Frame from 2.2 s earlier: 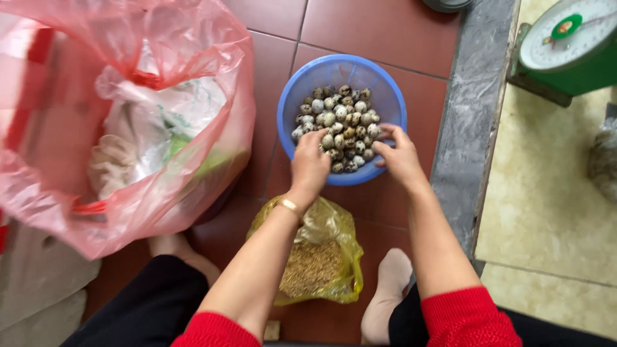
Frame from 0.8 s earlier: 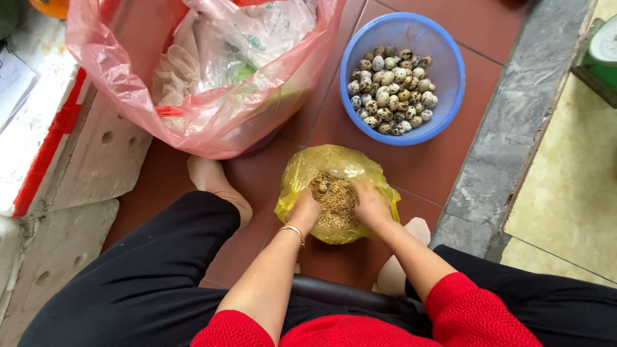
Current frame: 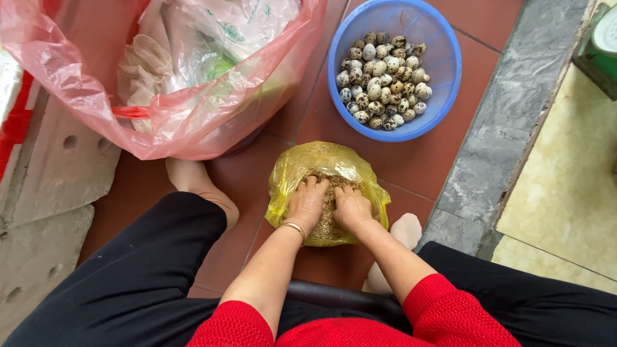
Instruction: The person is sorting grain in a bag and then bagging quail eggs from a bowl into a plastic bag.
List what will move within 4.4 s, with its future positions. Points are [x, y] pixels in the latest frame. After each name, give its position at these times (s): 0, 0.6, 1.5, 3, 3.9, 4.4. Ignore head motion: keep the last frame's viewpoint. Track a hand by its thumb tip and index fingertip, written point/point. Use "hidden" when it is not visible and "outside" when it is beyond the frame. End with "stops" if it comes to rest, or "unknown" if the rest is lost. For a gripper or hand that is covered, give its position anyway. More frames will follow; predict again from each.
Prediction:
handful of speckled quail eggs: hidden hidden [319, 184] [306, 188] [301, 188] [313, 194]
handful of speckled quail eggs: hidden hidden [326, 193] [335, 197] [323, 194] [338, 204]
left hand: [323, 201]/[322, 193] [316, 208]/[316, 198] [319, 197]/[321, 195] [320, 180]/[314, 170] [316, 172]/[310, 179] [333, 192]/[325, 193]
right hand: [336, 211]/[338, 196] [325, 186]/[323, 177] [328, 201]/[330, 190] [332, 206]/[329, 197] [321, 199]/[325, 188] [341, 211]/[340, 199]

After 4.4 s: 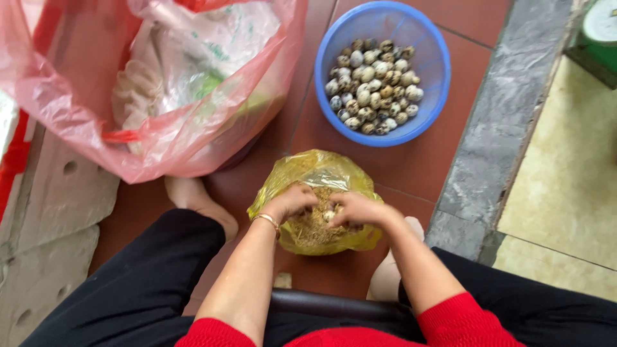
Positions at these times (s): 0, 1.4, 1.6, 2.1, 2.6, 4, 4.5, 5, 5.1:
yellow plastic bag of grain: [318, 202] [318, 202] [318, 202] [335, 195] [327, 191] [324, 196] [326, 196] [322, 204] [322, 204]
handful of speckled quail eggs: [305, 205] [348, 73] hidden hidden hidden hidden hidden hidden hidden
handful of speckled quail eggs: [331, 214] [398, 58] hidden hidden hidden hidden hidden hidden hidden
left hand: [324, 202]/[317, 203] [353, 81]/[353, 59] [338, 82]/[334, 73] [327, 208]/[321, 192] [309, 183]/[298, 164] [303, 186]/[302, 188] [288, 179]/[285, 183] [311, 181]/[303, 182] [315, 179]/[303, 184]
right hand: [333, 221]/[333, 209] [386, 70]/[391, 44] [366, 143]/[368, 150] [360, 176]/[361, 164] [355, 195]/[340, 166] [336, 187]/[338, 182] [335, 158]/[336, 157] [316, 189]/[322, 178] [323, 192]/[330, 188]

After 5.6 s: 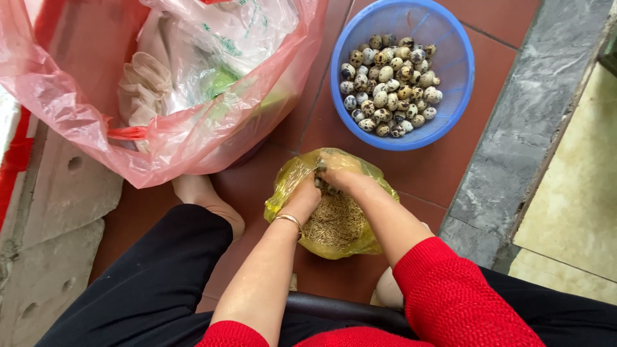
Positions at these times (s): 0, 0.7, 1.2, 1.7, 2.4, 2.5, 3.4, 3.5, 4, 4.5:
handful of speckled quail eggs: [319, 183] [316, 192] [313, 197] [312, 202] [325, 192] [325, 197] [316, 216] [318, 217] [366, 106] [377, 80]
handful of speckled quail eggs: hidden [333, 199] [339, 196] [347, 202] [358, 201] [357, 200] [343, 215] [346, 220] [427, 104] [417, 93]
left hand: [320, 194]/[317, 184] [306, 196]/[306, 192] [316, 203]/[304, 190] [323, 200]/[312, 198] [336, 198]/[331, 200] [345, 194]/[333, 196] [332, 219]/[324, 214] [335, 224]/[325, 217] [374, 118]/[372, 103] [383, 92]/[388, 70]
right hand: [319, 174]/[319, 156] [337, 210]/[339, 199] [335, 206]/[337, 198] [338, 196]/[335, 193] [353, 192]/[346, 186] [351, 191]/[345, 188] [335, 227]/[339, 211] [340, 233]/[343, 214] [414, 105]/[424, 98] [400, 92]/[421, 76]

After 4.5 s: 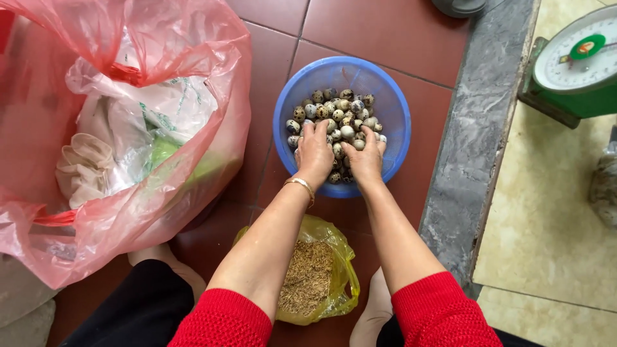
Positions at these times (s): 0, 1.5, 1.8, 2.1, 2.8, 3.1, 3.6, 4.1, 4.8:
yellow plastic bag of grain: [307, 272] [296, 260] [292, 263] [288, 266] [284, 266] [284, 264] stops
left hand: [325, 146]/[328, 125] [249, 274]/[237, 266] [247, 269]/[237, 264] [241, 267]/[237, 264] [244, 269]/[241, 265] [242, 266]/[240, 265] [243, 275]/[237, 276] [246, 281]/[235, 275] [247, 277]/[240, 266]
right hand: [342, 144]/[361, 127] [275, 270]/[264, 269] [295, 257]/[291, 255] [284, 260]/[293, 262] [264, 279]/[260, 273] [269, 276]/[259, 265] [268, 281]/[257, 271] [261, 277]/[254, 264] [267, 275]/[263, 281]

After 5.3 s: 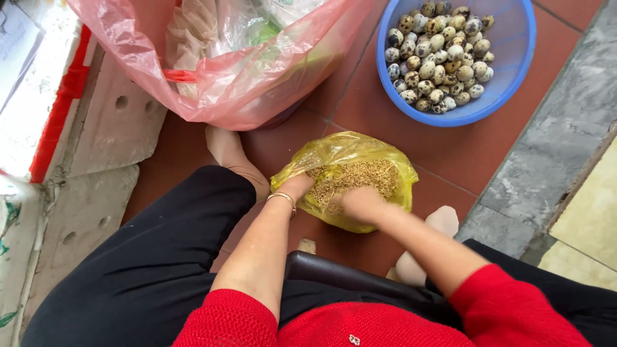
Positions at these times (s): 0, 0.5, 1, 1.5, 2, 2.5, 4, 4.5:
handful of speckled quail eggs: hidden hidden hidden hidden [319, 189] [322, 193] [413, 55] hidden
handful of speckled quail eggs: hidden hidden hidden hidden [347, 184] [349, 186] [475, 91] hidden
left hand: [307, 174]/[303, 176] [310, 175]/[307, 181] [313, 175]/[313, 179] [314, 189]/[318, 183] [330, 184]/[331, 175] [339, 188]/[340, 184] [417, 61]/[416, 40] [289, 162]/[286, 132]
right hand: [344, 206]/[339, 205] [334, 196]/[331, 176] [322, 182]/[329, 170] [320, 182]/[327, 168] [334, 179]/[339, 171] [339, 200]/[340, 186] [467, 86]/[470, 98] [426, 187]/[426, 148]

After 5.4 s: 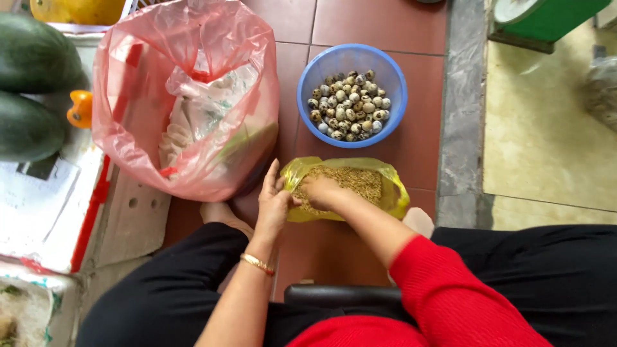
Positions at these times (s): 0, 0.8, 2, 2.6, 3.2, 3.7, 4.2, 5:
yellow plastic bag of grain: [342, 189] [336, 185] [334, 186] [339, 187] [336, 183] [337, 182] [334, 179] [298, 179]
left hand: [289, 198]/[273, 163] [287, 189]/[263, 155] [295, 195]/[276, 164] [298, 190]/[281, 158] [300, 190]/[285, 159] [303, 194]/[295, 167] [304, 180]/[291, 159] [274, 165]/[246, 139]
right hand: [306, 199]/[303, 194] [317, 196]/[306, 186] [320, 195]/[307, 186] [353, 179]/[351, 172] [348, 184]/[340, 170] [341, 209]/[327, 212] [337, 181]/[341, 181] [515, 121]/[530, 128]

